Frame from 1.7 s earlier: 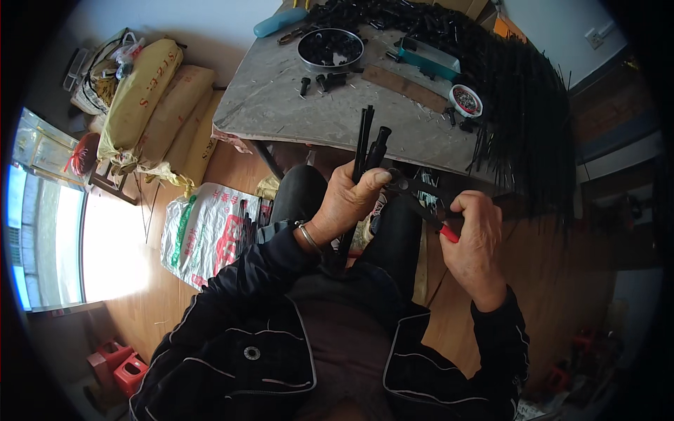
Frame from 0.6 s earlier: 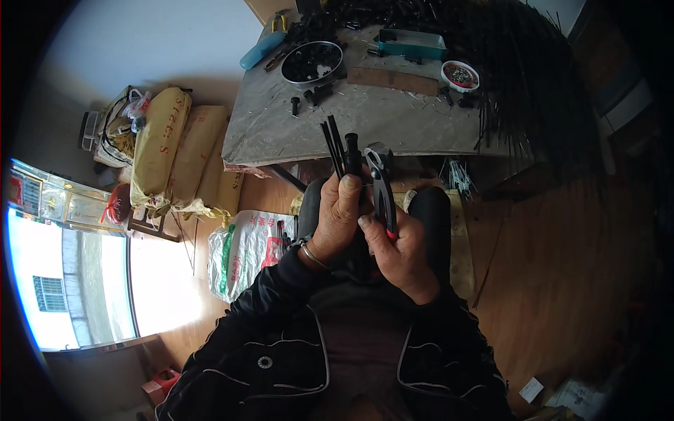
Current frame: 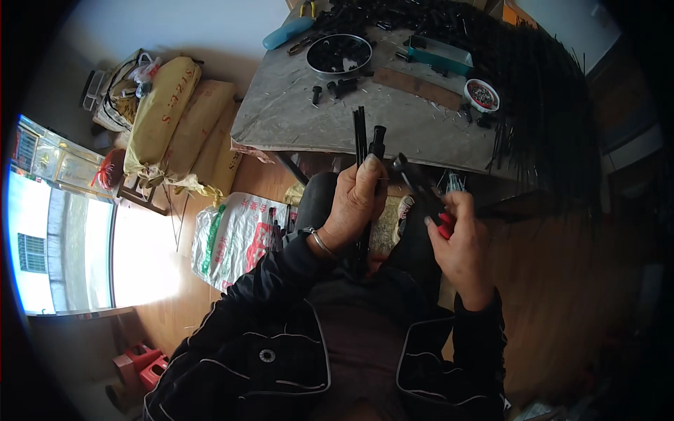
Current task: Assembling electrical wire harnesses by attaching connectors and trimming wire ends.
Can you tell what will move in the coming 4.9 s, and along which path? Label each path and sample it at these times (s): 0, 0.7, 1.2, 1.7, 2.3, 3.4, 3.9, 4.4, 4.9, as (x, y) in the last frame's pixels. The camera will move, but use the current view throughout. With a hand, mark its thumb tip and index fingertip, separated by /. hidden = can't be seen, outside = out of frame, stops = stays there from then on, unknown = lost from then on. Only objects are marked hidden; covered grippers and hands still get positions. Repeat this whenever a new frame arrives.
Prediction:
red-handled end-cutting pliers: (425, 197) (420, 222) (415, 243) (417, 240) (418, 250) (421, 243) (416, 242) (483, 123) (476, 86)
bundle of black rods with plastic sleeve: (365, 189) (366, 191) (379, 195) (369, 194) (364, 194) (369, 189) (377, 187) (371, 172) (369, 170)
left hand: (372, 156)/(383, 187) (391, 164)/(387, 181) (397, 158)/(405, 182) (384, 159)/(396, 188) (375, 158)/(392, 188) (378, 150)/(402, 184) (385, 148)/(406, 190) (380, 128)/(396, 158) (377, 129)/(395, 159)
right hand: (432, 217)/(442, 199) (431, 249)/(440, 231) (411, 286)/(404, 261) (408, 270)/(409, 257) (424, 265)/(424, 252) (413, 255)/(400, 251) (412, 246)/(404, 270) (481, 129)/(487, 123) (477, 91)/(482, 88)

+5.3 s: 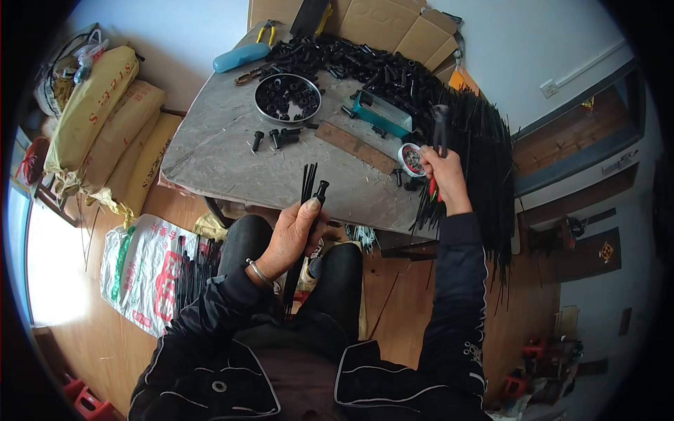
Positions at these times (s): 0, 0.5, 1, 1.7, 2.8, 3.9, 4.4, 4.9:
red-handled end-cutting pliers: (439, 145) (351, 231) (345, 238) (346, 245) (347, 314) (347, 319) (352, 315) (353, 308)
bundle of black rods with plastic sleeve: (301, 235) (291, 249) (293, 255) (293, 259) (304, 259) (305, 259) (310, 260) (311, 258)
left hand: (315, 196)/(325, 221) (303, 219)/(320, 224) (310, 224)/(323, 228) (309, 228)/(324, 228) (312, 227)/(336, 260) (308, 230)/(336, 258) (314, 228)/(339, 264) (311, 219)/(335, 257)
right hand: (423, 149)/(425, 158) (336, 224)/(322, 232) (328, 232)/(316, 240) (323, 243)/(318, 235) (342, 321)/(321, 310) (343, 322)/(318, 305) (343, 321)/(327, 295) (341, 302)/(335, 293)

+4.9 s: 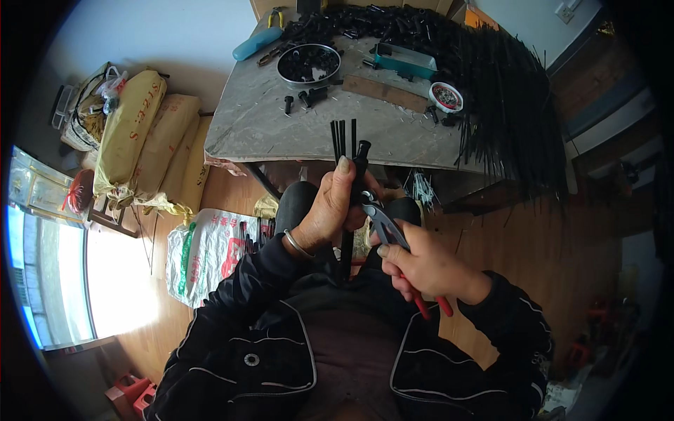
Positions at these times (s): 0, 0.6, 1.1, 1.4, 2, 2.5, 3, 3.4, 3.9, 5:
red-handled end-cutting pliers: (398, 244) (410, 239) (396, 158) (394, 130) stops
bundle of black rods with plastic sleeve: (350, 196) (354, 196) (346, 185) (320, 170) (397, 215) (383, 225) (359, 229) (346, 229) (343, 229) (351, 204)
left hand: (342, 155)/(376, 195) (353, 153)/(382, 194) (355, 139)/(361, 148) (336, 128)/(331, 144) (312, 166)/(345, 176) (420, 222)/(416, 191) (371, 191)/(367, 187) (373, 189)/(368, 205) (376, 168)/(374, 177) (343, 144)/(355, 134)
right hand: (386, 240)/(380, 233) (402, 248)/(391, 235) (389, 168)/(399, 155) (378, 135)/(394, 122) (490, 235)/(472, 231) (365, 212)/(370, 206) (363, 206)/(368, 203) (366, 206)/(370, 205) (362, 192)/(364, 185) (346, 189)/(346, 184)

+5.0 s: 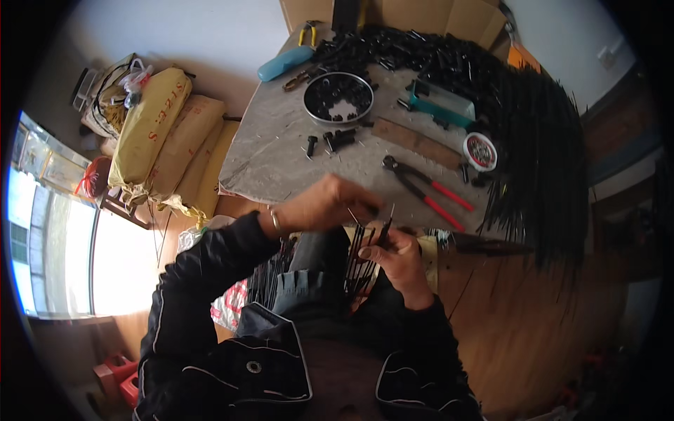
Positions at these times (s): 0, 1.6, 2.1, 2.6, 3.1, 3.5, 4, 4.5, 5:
bundle of black rods with plastic sleeve: (364, 263) (350, 272) (354, 271) (356, 270) (363, 267) (366, 271) (367, 274) (366, 278) (363, 286)
small black plastic cap: hidden (355, 221) (360, 221) (364, 219) (369, 216) (371, 217) (377, 227) (377, 233) (368, 226)
left hand: (365, 200)/(379, 190) (348, 209)/(361, 211) (354, 209)/(364, 210) (359, 209)/(368, 210) (368, 227)/(372, 209) (370, 225)/(376, 209) (371, 230)/(381, 217) (371, 232)/(385, 217) (377, 237)/(375, 216)
right hand: (362, 247)/(363, 241) (353, 248)/(351, 240) (356, 249)/(355, 241) (354, 246)/(355, 243) (360, 239)/(359, 237) (371, 237)/(367, 239) (370, 242)/(365, 242) (369, 249)/(369, 256) (360, 243)/(367, 247)

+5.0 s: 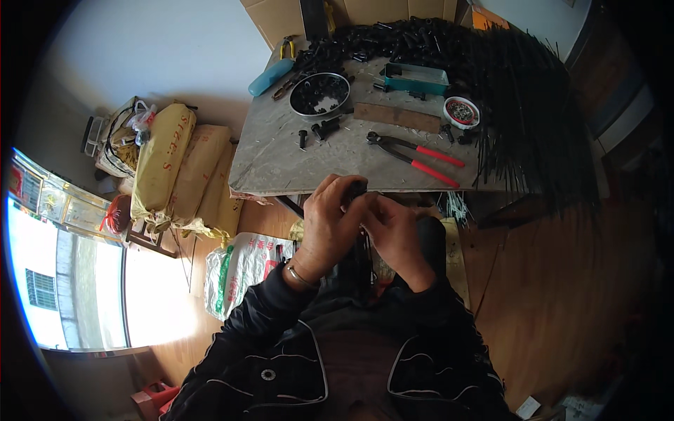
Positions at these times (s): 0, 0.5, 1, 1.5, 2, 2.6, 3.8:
red-handled end-cutting pliers: (412, 155) (412, 155) (412, 155) (412, 155) (412, 153) (393, 208) (373, 242)
bundle of black rods with plastic sleeve: (363, 250) (354, 251) (323, 235) (322, 232) (313, 224) (321, 225) (321, 231)
small black plastic cap: (356, 191) (343, 199) (314, 205) (313, 211) (310, 211) hidden hidden
left hand: (366, 200)/(361, 181) (354, 212)/(353, 201) (310, 203)/(336, 214) (286, 196)/(326, 214) (284, 186)/(319, 216) (299, 187)/(341, 204) (294, 195)/(335, 218)
right hand: (354, 211)/(364, 215) (357, 221)/(362, 229) (339, 218)/(352, 206) (327, 211)/(336, 215) (417, 164)/(427, 158) (411, 209)/(416, 196) (386, 274)/(386, 258)

